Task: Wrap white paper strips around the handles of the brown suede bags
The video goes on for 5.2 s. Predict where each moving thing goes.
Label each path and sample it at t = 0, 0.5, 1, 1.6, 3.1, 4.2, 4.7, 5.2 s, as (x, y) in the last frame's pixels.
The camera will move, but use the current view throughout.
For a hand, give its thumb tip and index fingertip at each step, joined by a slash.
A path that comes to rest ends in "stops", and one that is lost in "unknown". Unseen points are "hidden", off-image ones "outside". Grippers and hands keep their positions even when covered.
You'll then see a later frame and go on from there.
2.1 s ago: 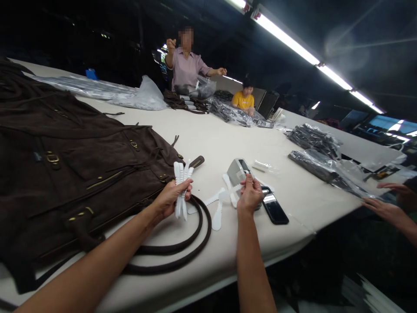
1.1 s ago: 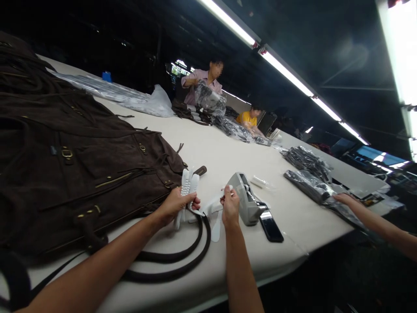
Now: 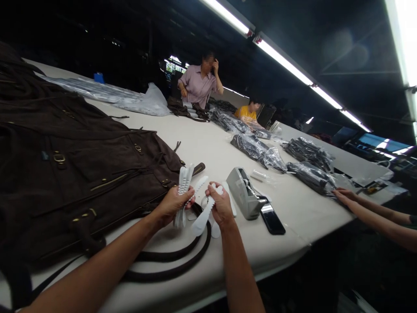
bunch of white paper strips: (184, 190) (190, 193) (191, 195) (180, 189) (191, 191) (191, 195) (169, 187) (188, 188)
left hand: (198, 189)/(193, 192) (203, 197)/(197, 200) (205, 199)/(200, 206) (196, 191)/(192, 195) (203, 198)/(198, 207) (202, 196)/(196, 203) (170, 177)/(174, 177) (184, 180)/(187, 197)
right hand: (211, 184)/(213, 186) (209, 186)/(215, 195) (207, 188)/(207, 193) (219, 185)/(219, 191) (205, 189)/(204, 191) (204, 184)/(203, 193) (186, 207)/(190, 185) (207, 186)/(207, 197)

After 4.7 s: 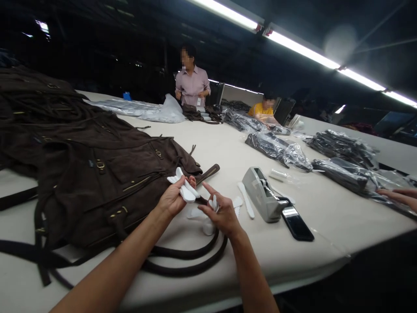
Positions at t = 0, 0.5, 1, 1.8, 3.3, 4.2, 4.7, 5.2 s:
bunch of white paper strips: (185, 187) (202, 188) (212, 190) (209, 197) (206, 189) (196, 188) (199, 185) (203, 184)
left hand: (186, 178)/(189, 178) (199, 181)/(202, 197) (214, 202)/(211, 199) (219, 200)/(217, 200) (216, 196)/(208, 202) (205, 182)/(207, 188) (209, 185)/(207, 192) (209, 192)/(204, 191)
right hand: (201, 206)/(204, 185) (220, 186)/(221, 196) (224, 185)/(223, 189) (224, 187)/(229, 196) (229, 186)/(231, 190) (231, 179)/(233, 184) (215, 179)/(213, 178) (209, 183)/(210, 188)

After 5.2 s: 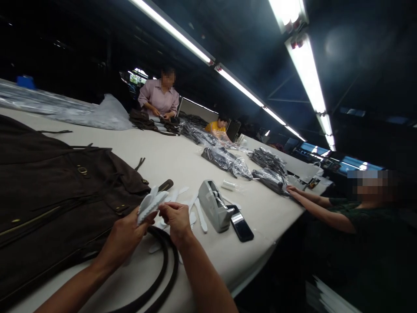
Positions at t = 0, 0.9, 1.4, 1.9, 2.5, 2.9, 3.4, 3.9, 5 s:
bunch of white paper strips: (150, 207) (129, 205) (133, 208) (139, 209) (148, 206) (148, 209) (146, 211) (140, 212) (139, 214)
left hand: (158, 215)/(151, 216) (146, 202)/(138, 208) (147, 205)/(145, 208) (153, 207)/(149, 213) (156, 215)/(152, 217) (159, 215)/(152, 222) (159, 216)/(151, 220) (161, 213)/(158, 207) (156, 211)/(152, 214)
right hand: (159, 205)/(159, 210) (194, 190)/(194, 200) unknown

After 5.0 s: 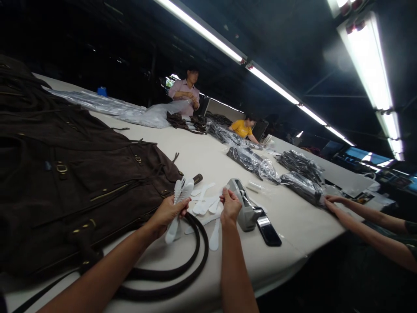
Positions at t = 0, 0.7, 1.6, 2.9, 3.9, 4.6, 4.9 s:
bunch of white paper strips: (180, 198) (184, 196) (181, 197) (177, 194) (172, 195) stops
left hand: (193, 198)/(188, 201) (193, 196)/(189, 201) (193, 201)/(188, 200) (193, 200)/(185, 195) stops
right hand: (225, 186)/(224, 190) (194, 195)/(191, 195) (196, 195)/(197, 197) (212, 190)/(214, 186) (216, 189)/(221, 187) (204, 191)/(203, 192) (217, 192)/(220, 188)

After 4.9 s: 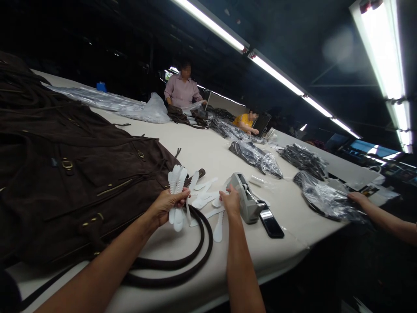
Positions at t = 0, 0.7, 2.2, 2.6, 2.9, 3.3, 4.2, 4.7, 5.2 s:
bunch of white paper strips: (177, 191) (187, 193) (185, 196) (185, 196) (185, 193) (187, 188) (192, 189) (179, 185) (186, 198)
left hand: (194, 193)/(188, 192) (199, 194)/(196, 196) (198, 197)/(195, 197) (199, 198)/(195, 197) (198, 193)/(192, 194) (201, 197)/(194, 195) (198, 197)/(194, 196) (193, 188)/(187, 190) (198, 195)/(191, 196)
right hand: (221, 186)/(224, 183) (197, 188)/(194, 191) (201, 188)/(199, 190) (200, 191)/(202, 193) (202, 187)/(202, 190) (203, 189)/(206, 192) (202, 188)/(204, 191) (230, 183)/(232, 185) (211, 184)/(209, 187)

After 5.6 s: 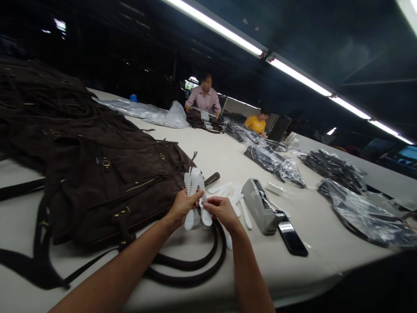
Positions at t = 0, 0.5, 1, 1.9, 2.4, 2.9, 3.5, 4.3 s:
bunch of white paper strips: (194, 193) (193, 193) (203, 195) (230, 204) stops
white paper strip: hidden hidden hidden hidden hidden hidden (219, 188) (207, 291)
left hand: (206, 191)/(200, 193) (200, 183)/(198, 189) (200, 183)/(205, 188) (182, 272)/(183, 271) (154, 248)/(160, 239) (128, 255)/(135, 249) (153, 281)/(168, 272) (200, 285)/(195, 280)
right hand: (205, 202)/(205, 202) (254, 170)/(253, 170) (190, 201)/(197, 188) (199, 203)/(205, 206) (240, 197)/(241, 197) (202, 201)/(202, 196) (222, 176)/(221, 174) (214, 284)/(207, 288)

